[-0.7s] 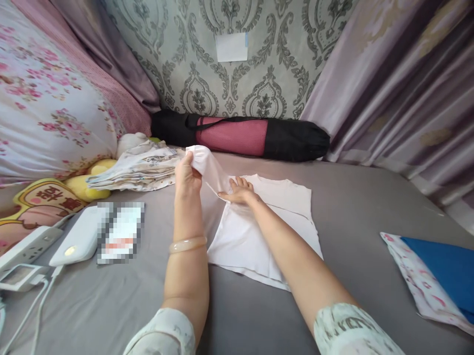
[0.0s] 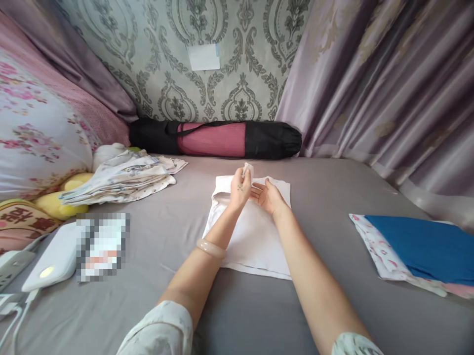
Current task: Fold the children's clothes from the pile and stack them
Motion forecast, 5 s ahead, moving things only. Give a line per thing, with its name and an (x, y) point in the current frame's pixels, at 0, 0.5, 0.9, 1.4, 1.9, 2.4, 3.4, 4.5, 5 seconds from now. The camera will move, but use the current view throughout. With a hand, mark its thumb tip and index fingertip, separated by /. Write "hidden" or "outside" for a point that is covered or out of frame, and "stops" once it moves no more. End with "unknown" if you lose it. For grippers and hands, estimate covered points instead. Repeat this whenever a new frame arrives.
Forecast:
left hand: (249, 170)/(251, 173) (223, 179)/(224, 172) (227, 189)/(229, 180) (225, 192)/(228, 179) (247, 193)/(244, 184) (250, 193)/(248, 184) (241, 188)/(234, 181) (229, 188)/(220, 180) (213, 234)/(205, 224)
right hand: (266, 179)/(251, 183) (258, 182)/(256, 180) (272, 189)/(271, 178) (268, 187)/(269, 176) (251, 196)/(249, 186) (254, 193)/(253, 184) (263, 191)/(270, 184) (288, 189)/(291, 182) (296, 238)/(298, 228)

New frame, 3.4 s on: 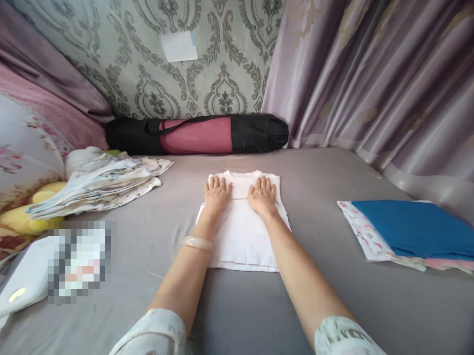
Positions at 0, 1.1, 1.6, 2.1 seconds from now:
left hand: (230, 184)/(224, 178) (218, 186)/(209, 178) (202, 234)/(194, 224) (193, 262)/(198, 245)
right hand: (252, 186)/(260, 178) (277, 182)/(280, 174) (287, 230)/(289, 219) (300, 266)/(286, 245)

